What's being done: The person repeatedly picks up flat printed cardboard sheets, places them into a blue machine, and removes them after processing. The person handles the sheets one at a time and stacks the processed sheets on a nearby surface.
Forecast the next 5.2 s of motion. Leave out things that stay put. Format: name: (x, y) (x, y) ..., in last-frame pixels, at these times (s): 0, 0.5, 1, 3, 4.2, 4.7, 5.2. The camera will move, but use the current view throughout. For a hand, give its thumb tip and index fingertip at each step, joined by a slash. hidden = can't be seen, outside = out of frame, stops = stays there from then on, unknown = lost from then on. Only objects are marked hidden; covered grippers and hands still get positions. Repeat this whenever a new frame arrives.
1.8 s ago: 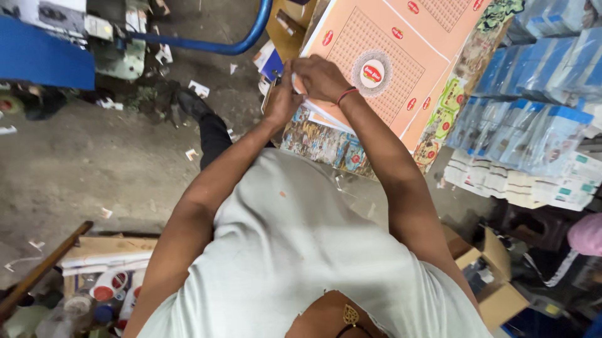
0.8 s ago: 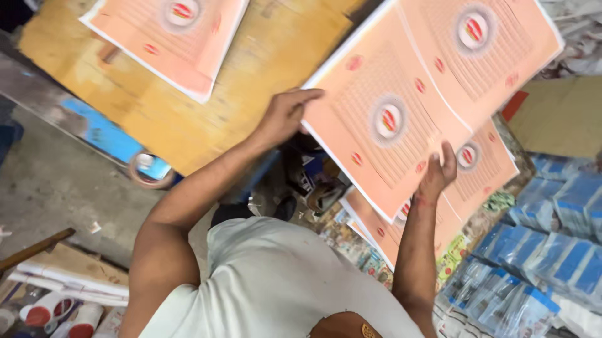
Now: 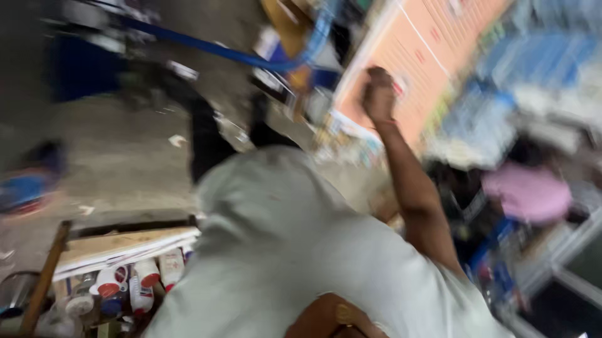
peach printed cardboard sheet: (425, 45) (425, 45) (433, 94) hidden outside hidden hidden
peach printed cardboard sheet: hidden hidden hidden (467, 52) (451, 4) (410, 9) (416, 17)
right hand: (367, 82)/(363, 66) (367, 100)/(360, 96) (394, 97)/(394, 80) (365, 84)/(358, 78) (433, 80)/(441, 61) (417, 75)/(419, 61) (419, 79)/(424, 66)

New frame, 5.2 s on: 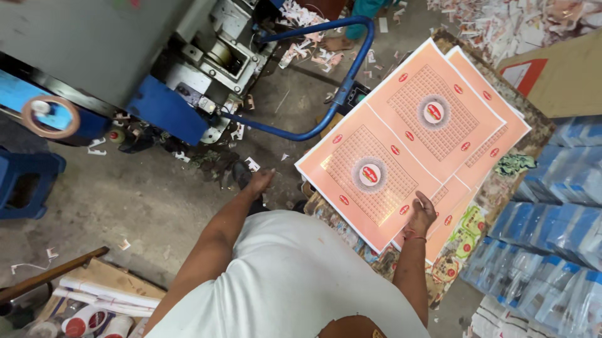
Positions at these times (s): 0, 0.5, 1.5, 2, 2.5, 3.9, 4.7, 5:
peach printed cardboard sheet: (403, 144) (404, 145) outside hidden hidden outside hidden hidden
peach printed cardboard sheet: (456, 183) (456, 183) (456, 183) (456, 183) (456, 183) (358, 4) hidden hidden
left hand: (281, 163)/(280, 172) (306, 154)/(310, 147) (122, 38)/(126, 34) unknown
right hand: (416, 195)/(421, 187) (416, 196)/(418, 189) (252, 14)/(253, 2) (365, 151)/(367, 137) (355, 174)/(348, 166) (381, 66)/(392, 51) (352, 126)/(354, 112) (349, 159)/(341, 151)

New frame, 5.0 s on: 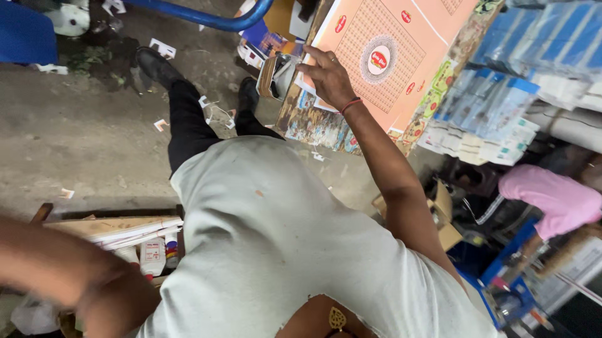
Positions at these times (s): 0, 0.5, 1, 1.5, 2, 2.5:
peach printed cardboard sheet: (410, 30) outside outside outside hidden hidden
peach printed cardboard sheet: hidden hidden (378, 4) (378, 4) (378, 4) (414, 39)
right hand: (311, 74)/(300, 69) (355, 63)/(353, 48) (420, 52)/(442, 26) outside outside (408, 114)/(412, 108)

